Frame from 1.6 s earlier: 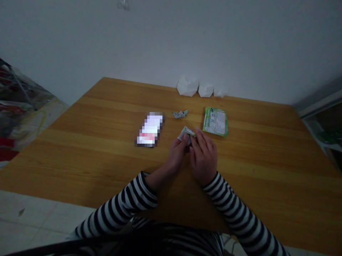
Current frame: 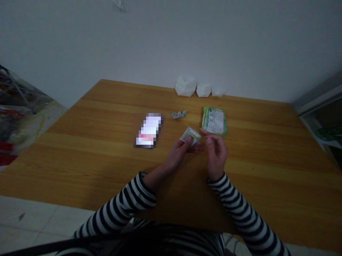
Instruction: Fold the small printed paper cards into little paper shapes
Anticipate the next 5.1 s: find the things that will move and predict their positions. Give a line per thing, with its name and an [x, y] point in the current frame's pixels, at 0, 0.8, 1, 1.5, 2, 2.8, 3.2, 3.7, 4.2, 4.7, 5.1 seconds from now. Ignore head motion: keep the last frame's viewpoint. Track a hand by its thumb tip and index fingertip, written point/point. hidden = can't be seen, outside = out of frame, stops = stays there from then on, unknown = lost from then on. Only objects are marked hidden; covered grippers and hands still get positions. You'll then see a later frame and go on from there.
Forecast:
green and white folded paper card: [190, 137] [191, 146] [190, 142] [192, 137] [193, 142] [196, 139] [197, 145] [194, 142] [194, 143] [192, 146] [195, 146]
left hand: [194, 137]/[200, 144] [193, 136]/[192, 147] [190, 136]/[187, 144] [194, 140]/[193, 128] [194, 148]/[197, 139] [193, 146]/[195, 141] [194, 152]/[195, 147] [192, 138]/[192, 137] [192, 137]/[188, 135] [196, 142]/[192, 133] [190, 139]/[193, 137]
right hand: [210, 140]/[204, 138] [194, 143]/[191, 154] [197, 141]/[193, 150] [198, 141]/[198, 130] [197, 147]/[195, 137] [201, 144]/[200, 142] [200, 150]/[202, 148] [199, 144]/[199, 146] [201, 142]/[204, 137] [194, 145]/[197, 134] [201, 141]/[203, 135]

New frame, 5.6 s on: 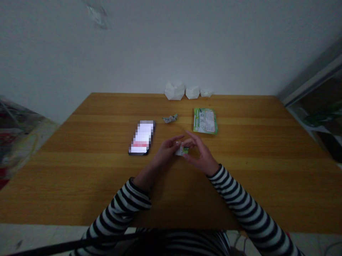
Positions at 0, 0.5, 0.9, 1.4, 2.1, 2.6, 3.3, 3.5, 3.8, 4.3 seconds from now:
green and white folded paper card: [182, 150] [185, 147] [187, 142] [186, 140] [187, 142] [189, 145] [190, 145] [186, 145] [188, 142] [185, 146]
left hand: [185, 144]/[186, 139] [183, 139]/[184, 138] [187, 142]/[187, 145] [184, 139]/[184, 143] [185, 140]/[178, 137] [189, 148]/[193, 146] [191, 148]/[195, 145] [190, 149]/[191, 142] [186, 144]/[188, 141] [187, 147]/[188, 144]
right hand: [185, 153]/[187, 131] [188, 149]/[186, 146] [189, 145]/[191, 146] [190, 142]/[193, 146] [190, 143]/[196, 138] [190, 144]/[190, 141] [191, 143]/[186, 137] [187, 149]/[184, 136] [192, 145]/[188, 144] [187, 145]/[190, 142]

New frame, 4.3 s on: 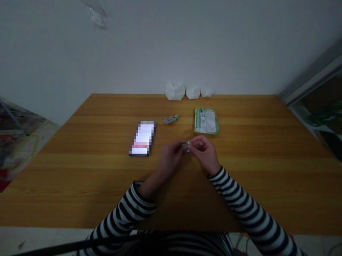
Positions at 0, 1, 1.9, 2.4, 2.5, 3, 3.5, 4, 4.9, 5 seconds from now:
left hand: [188, 147]/[189, 145] [176, 137]/[176, 141] [179, 139]/[175, 141] [180, 139]/[177, 131] [179, 137]/[181, 135] [184, 150]/[185, 140] [187, 144]/[184, 147] [190, 149]/[187, 152] [182, 139]/[180, 145] [180, 137]/[180, 147]
right hand: [188, 146]/[191, 143] [190, 145]/[191, 147] [184, 147]/[187, 151] [182, 151]/[183, 144] [186, 147]/[186, 142] [187, 147]/[189, 152] [190, 144]/[194, 149] [190, 145]/[191, 141] [190, 144]/[185, 144] [189, 146]/[186, 146]

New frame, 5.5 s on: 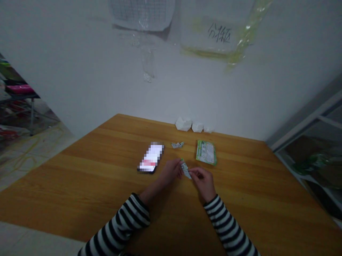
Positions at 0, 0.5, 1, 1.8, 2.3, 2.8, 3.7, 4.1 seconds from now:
green and white folded paper card: [185, 169] [187, 172] [194, 167] [193, 168] [196, 169] [190, 172] [189, 173] [189, 170]
small printed paper boat: [178, 145] [178, 145] [179, 145] [185, 173] [179, 164] [184, 166] [186, 170] [188, 170]
left hand: [185, 161]/[183, 170] [187, 166]/[186, 174] [176, 149]/[177, 141] [186, 167]/[183, 165] [181, 161]/[181, 156] [186, 167]/[188, 159] [188, 169]/[190, 161] unknown
right hand: [190, 172]/[189, 173] [189, 174]/[188, 175] [196, 168]/[194, 170] [193, 168]/[189, 168] [196, 169]/[194, 169] [191, 171]/[192, 177] [189, 173]/[190, 180] [185, 176]/[186, 178]

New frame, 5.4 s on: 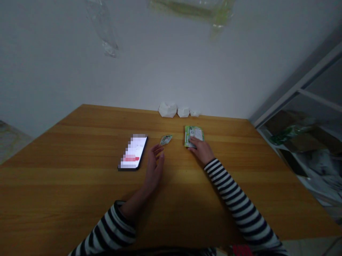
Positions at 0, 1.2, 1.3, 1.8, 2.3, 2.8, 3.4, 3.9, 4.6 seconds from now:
green-edged printed card with blue picture: [194, 137] [190, 139] [172, 152] [171, 165] [176, 159] stops
left hand: [163, 153]/[160, 146] [164, 151]/[168, 149] [162, 150]/[171, 151] [170, 157]/[172, 156] [172, 157]/[177, 156] [172, 157]/[177, 156] [170, 156]/[177, 157] stops
right hand: [189, 148]/[188, 140] [192, 150]/[184, 144] [181, 165]/[171, 161] [181, 167]/[178, 168] [183, 160]/[188, 169] [184, 160]/[190, 170] [184, 161]/[190, 170] [185, 159]/[190, 165] [186, 158]/[185, 158]

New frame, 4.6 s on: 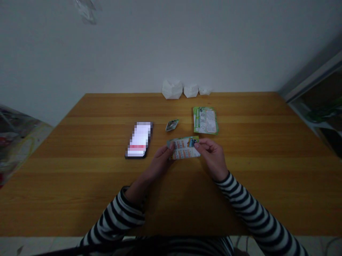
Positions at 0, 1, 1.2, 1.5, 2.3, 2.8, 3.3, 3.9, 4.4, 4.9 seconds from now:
green-edged printed card with blue picture: [184, 148] [182, 141] [181, 139] [193, 133] [183, 148] [186, 152] [186, 145] stops
left hand: [176, 145]/[183, 146] [189, 148]/[187, 160] [183, 144]/[184, 162] [152, 131]/[164, 131] [181, 150]/[186, 154] [186, 155]/[192, 157] [184, 148]/[189, 148] [184, 146]/[190, 147] [182, 145]/[188, 147] [181, 145]/[187, 147]
right hand: [194, 145]/[193, 145] [191, 146]/[191, 140] [189, 147]/[189, 141] [200, 141]/[199, 138] [193, 157]/[185, 145] [192, 152]/[192, 151] [191, 151]/[194, 154] [194, 145]/[197, 155] [193, 147]/[196, 155] [194, 147]/[197, 158]

